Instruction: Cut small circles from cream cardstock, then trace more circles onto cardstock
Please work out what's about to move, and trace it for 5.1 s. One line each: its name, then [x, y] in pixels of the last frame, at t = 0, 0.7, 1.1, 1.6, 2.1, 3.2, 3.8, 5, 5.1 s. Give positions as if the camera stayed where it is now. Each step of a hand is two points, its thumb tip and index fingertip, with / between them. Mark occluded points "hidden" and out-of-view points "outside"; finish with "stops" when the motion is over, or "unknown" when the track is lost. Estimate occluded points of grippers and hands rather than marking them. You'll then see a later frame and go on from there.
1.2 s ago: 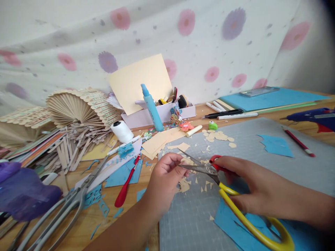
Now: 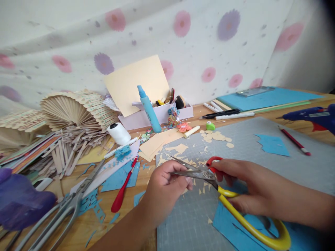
scissors with yellow and red handles: [219, 185] [226, 176] [230, 171] [231, 164] [279, 115] [226, 133] [238, 131] [222, 179] [220, 178]
small cream cardstock circle: [191, 175] [186, 170] [183, 166] [180, 163] hidden hidden hidden hidden hidden
left hand: [190, 178]/[187, 177] [190, 172]/[185, 173] [187, 166]/[180, 167] [185, 164]/[179, 163] [209, 144]/[206, 152] [244, 159]/[237, 166] [175, 159]/[175, 154] [169, 160]/[167, 164] [172, 162]/[170, 165]
right hand: [227, 201]/[214, 183] [230, 185]/[230, 183] [228, 185]/[217, 169] [222, 176]/[235, 175] [254, 127]/[268, 132] [225, 155]/[225, 129] [232, 156]/[232, 140] [234, 200]/[217, 176] [232, 197]/[217, 174]

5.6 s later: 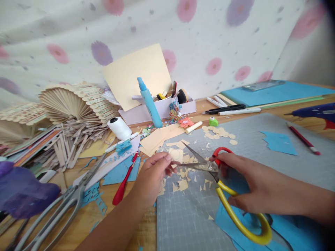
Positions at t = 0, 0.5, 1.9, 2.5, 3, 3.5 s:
scissors with yellow and red handles: [217, 178] [216, 196] [228, 192] [233, 183] [229, 197] [230, 206]
cream cardstock piece with traced circle: [175, 155] [186, 166] [182, 166] [175, 167] [181, 175] [181, 176]
left hand: [174, 156]/[175, 163] [188, 171]/[192, 180] [186, 172]/[192, 180] [177, 173]/[179, 192] [183, 181]/[194, 192] [183, 183]/[196, 200]
right hand: [233, 195]/[220, 176] [233, 234]/[202, 181] [216, 211]/[212, 208] [244, 224]/[213, 175] [236, 244]/[213, 203] outside/[198, 203]

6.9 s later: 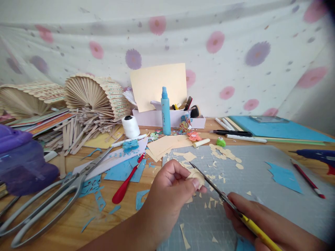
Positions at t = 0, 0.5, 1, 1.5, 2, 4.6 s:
left hand: [202, 180]/[189, 180] [199, 176]/[188, 175] [198, 177]/[192, 174] [200, 179]/[196, 179] [201, 181]/[196, 181] [205, 185]/[191, 186]

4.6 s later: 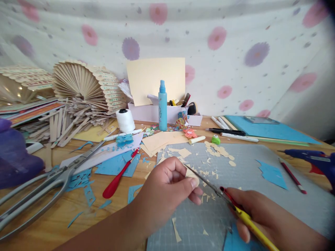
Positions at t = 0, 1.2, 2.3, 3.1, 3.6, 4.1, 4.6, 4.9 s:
scissors with yellow and red handles: [236, 209] [235, 210] [236, 210] [234, 210] [235, 198] [238, 203] [234, 203] [234, 209]
cream cardstock piece with traced circle: [192, 177] [191, 173] [187, 171] [188, 172] [184, 167] [184, 164] [180, 160] [181, 163]
left hand: [199, 180]/[185, 181] [200, 175]/[194, 183] [195, 175]/[189, 178] [194, 177]/[191, 184] [191, 172]/[185, 178] [187, 162]/[186, 171] [184, 160]/[185, 171] [187, 165]/[189, 174]
right hand: [222, 218]/[233, 233] [233, 228]/[209, 213] [228, 231]/[213, 211] [228, 227]/[218, 228] [224, 213]/[212, 207] [230, 217]/[226, 216] [223, 218]/[221, 217] [224, 227]/[224, 226]

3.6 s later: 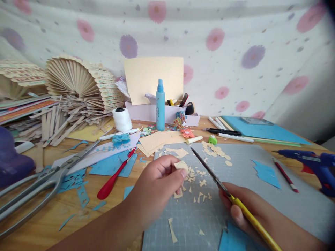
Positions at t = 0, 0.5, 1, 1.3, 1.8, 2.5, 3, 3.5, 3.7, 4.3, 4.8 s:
scissors with yellow and red handles: [231, 198] [234, 203] [230, 203] [230, 209] [228, 205] [229, 207] [239, 204] [231, 209] [233, 210] [236, 212] [239, 214]
cream cardstock piece with traced circle: [181, 167] [181, 164] [177, 160] [179, 163] [181, 165] [184, 169] [185, 169] [186, 176] [188, 182] [189, 188] [189, 187]
left hand: [188, 172]/[182, 178] [185, 162]/[183, 171] [181, 160]/[182, 171] [184, 165]/[186, 174] [186, 168]/[189, 179] [190, 174]/[188, 186] [190, 174]/[182, 187] [191, 183]/[187, 187] [192, 194]/[190, 194] [191, 202]/[185, 199] [192, 201]/[188, 197]
right hand: [220, 213]/[209, 207] [226, 216]/[222, 216] [219, 218]/[217, 217] [220, 227]/[220, 226] [218, 216]/[217, 218] [224, 225]/[220, 225] [227, 217]/[219, 213] [223, 226]/[206, 208] unknown

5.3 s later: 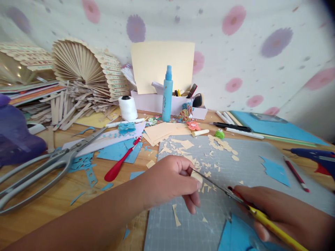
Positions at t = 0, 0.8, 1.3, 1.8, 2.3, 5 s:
scissors with yellow and red handles: [249, 208] [243, 204] [235, 191] [243, 189] [231, 197] [237, 199]
cream cardstock piece with traced circle: [196, 177] [194, 174] [184, 153] [189, 166] [205, 199] [190, 164]
left hand: [199, 192]/[195, 185] [198, 185]/[191, 183] [191, 158]/[184, 166] [195, 174]/[188, 173] [201, 204]/[199, 213] [186, 165]/[181, 175]
right hand: [252, 222]/[237, 215] [236, 215]/[244, 231] [233, 203]/[223, 209] [221, 200]/[222, 189] [204, 208]/[210, 196] [222, 213]/[224, 213]

